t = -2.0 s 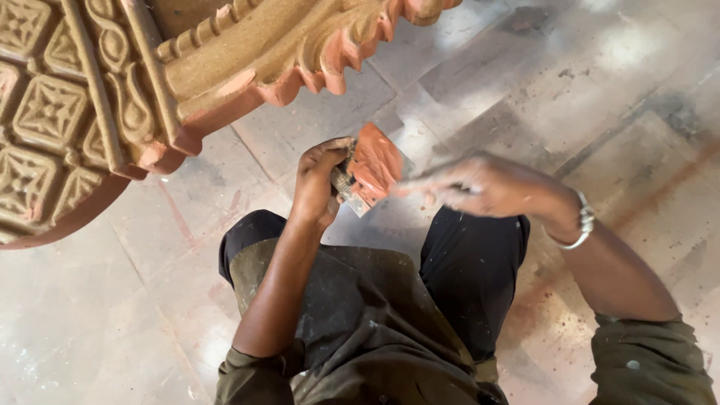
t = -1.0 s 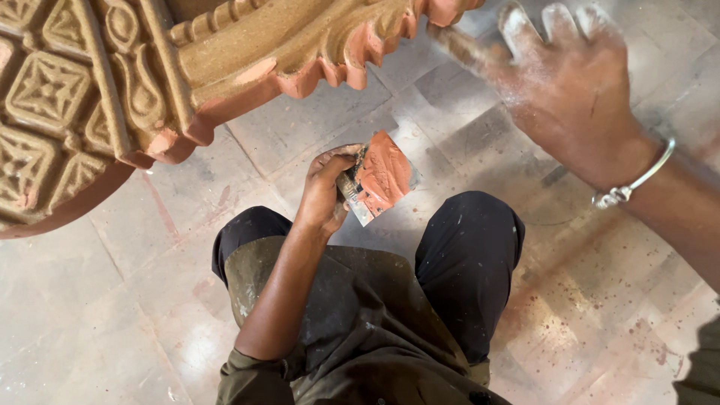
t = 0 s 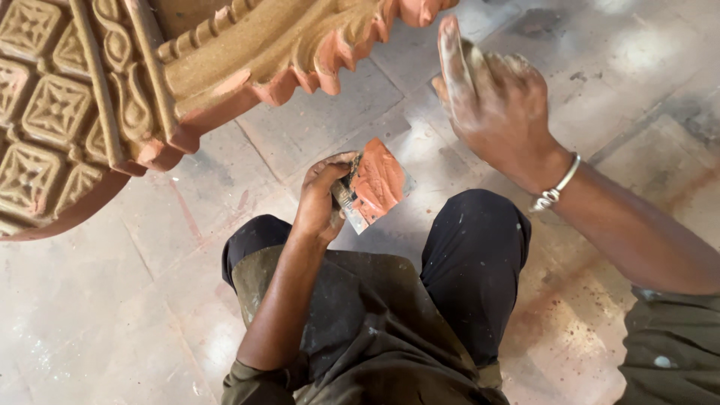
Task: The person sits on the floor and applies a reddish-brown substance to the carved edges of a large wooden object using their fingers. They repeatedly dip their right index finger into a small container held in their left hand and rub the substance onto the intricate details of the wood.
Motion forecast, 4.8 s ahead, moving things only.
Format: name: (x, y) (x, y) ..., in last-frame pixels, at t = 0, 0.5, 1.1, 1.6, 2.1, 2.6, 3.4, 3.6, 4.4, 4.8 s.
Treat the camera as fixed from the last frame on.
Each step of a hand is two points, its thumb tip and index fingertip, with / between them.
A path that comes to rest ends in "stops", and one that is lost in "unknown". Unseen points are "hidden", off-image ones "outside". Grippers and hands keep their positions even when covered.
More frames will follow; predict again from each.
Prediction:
flat metal scraper loaded with reddish-brown putty: (371, 185) (381, 185) (385, 171) (400, 175) (413, 188) (414, 146) (397, 140) (399, 133) (408, 143) (408, 145)
left hand: (344, 166)/(363, 156) (350, 169)/(374, 158) (368, 156)/(389, 137) (374, 161)/(393, 143) (387, 164)/(406, 156) (393, 126)/(401, 118) (370, 119)/(378, 114) (376, 122)/(389, 112) (384, 134)/(396, 124) (384, 138)/(395, 126)
right hand: (450, 80)/(457, 25) (482, 34)/(435, 43) (474, 153)/(437, 137) (516, 84)/(506, 36) (472, 172)/(443, 145) (463, 171)/(436, 138) (465, 33)/outside (467, 38)/outside (474, 18)/outside (479, 22)/outside

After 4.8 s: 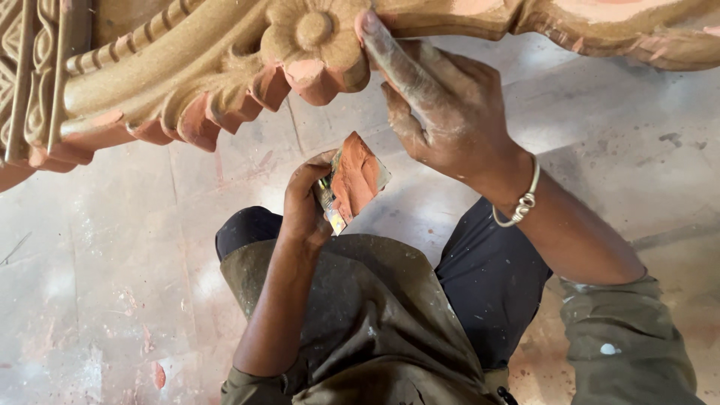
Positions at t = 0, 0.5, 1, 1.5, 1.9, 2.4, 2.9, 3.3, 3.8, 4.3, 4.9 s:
flat metal scraper loaded with reddish-brown putty: (352, 181) (349, 181) (362, 203) (358, 195) (344, 171) (344, 177) (348, 177) (350, 190) (361, 189) (331, 178) (336, 184)
left hand: (323, 168)/(344, 155) (320, 170)/(340, 157) (340, 181)/(359, 166) (341, 175)/(362, 165) (319, 162)/(340, 144) (317, 164)/(339, 143) (319, 162)/(343, 144) (318, 165)/(341, 147) (327, 168)/(347, 155) (296, 168)/(317, 148) (302, 173)/(323, 154)
right hand: (400, 83)/(385, 37) (387, 90)/(378, 48) (422, 197)/(376, 167) (427, 198)/(400, 161) (427, 155)/(397, 140) (380, 86)/(355, 56) (410, 79)/(384, 49) (384, 150)/(344, 125) (414, 178)/(366, 164) (350, 95)/(340, 56) (392, 42)/(329, 74)

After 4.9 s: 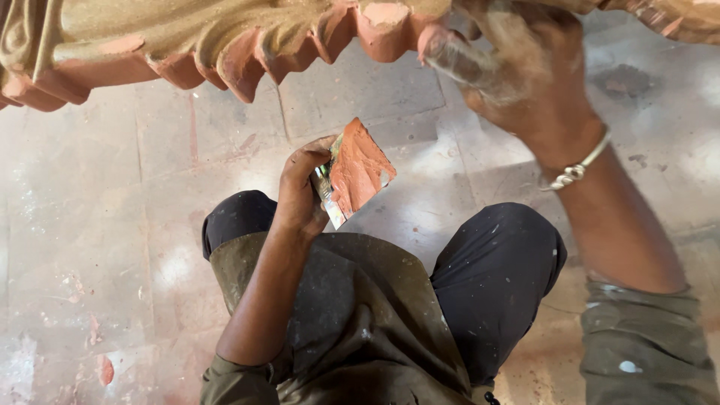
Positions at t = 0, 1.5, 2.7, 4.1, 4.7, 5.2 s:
flat metal scraper loaded with reddish-brown putty: (356, 173) (348, 172) (351, 181) (353, 187) (347, 178) (367, 184)
left hand: (322, 157)/(345, 141) (322, 154)/(345, 141) (329, 162)/(351, 147) (331, 168)/(352, 158) (331, 162)/(348, 148) (342, 154)/(361, 149)
right hand: (464, 30)/(428, 43) (451, 106)/(496, 44) (427, 138)/(490, 75) (456, 83)/(473, 38) (430, 199)/(400, 170) (473, 107)/(423, 97)

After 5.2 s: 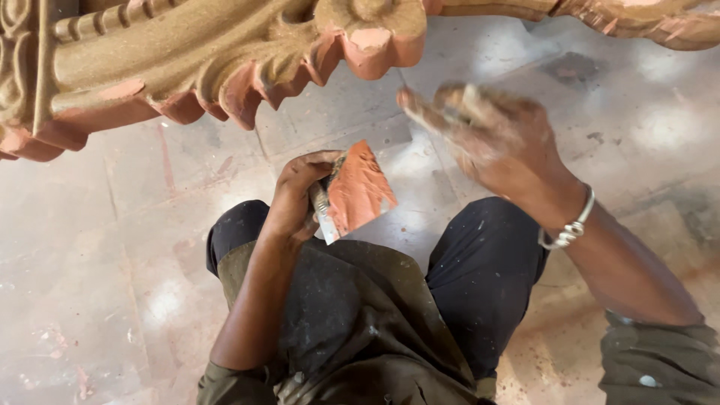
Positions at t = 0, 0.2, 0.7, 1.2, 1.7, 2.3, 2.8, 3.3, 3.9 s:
flat metal scraper loaded with reddish-brown putty: (354, 192) (375, 193) (391, 188) (411, 188) (431, 188) (413, 192) (398, 191) (393, 188) (390, 188)
left hand: (325, 167)/(343, 158) (345, 163)/(368, 161) (365, 159)/(384, 160) (388, 159)/(407, 155) (410, 159)/(431, 156) (390, 164)/(406, 156) (375, 163)/(397, 160) (370, 164)/(393, 159) (367, 164)/(389, 159)
right hand: (452, 105)/(406, 102) (428, 198)/(392, 168) (411, 255)/(379, 212) (514, 134)/(582, 67) (523, 121)/(615, 51) (515, 114)/(607, 47) (480, 120)/(568, 46) (462, 131)/(546, 57) (492, 125)/(570, 81)

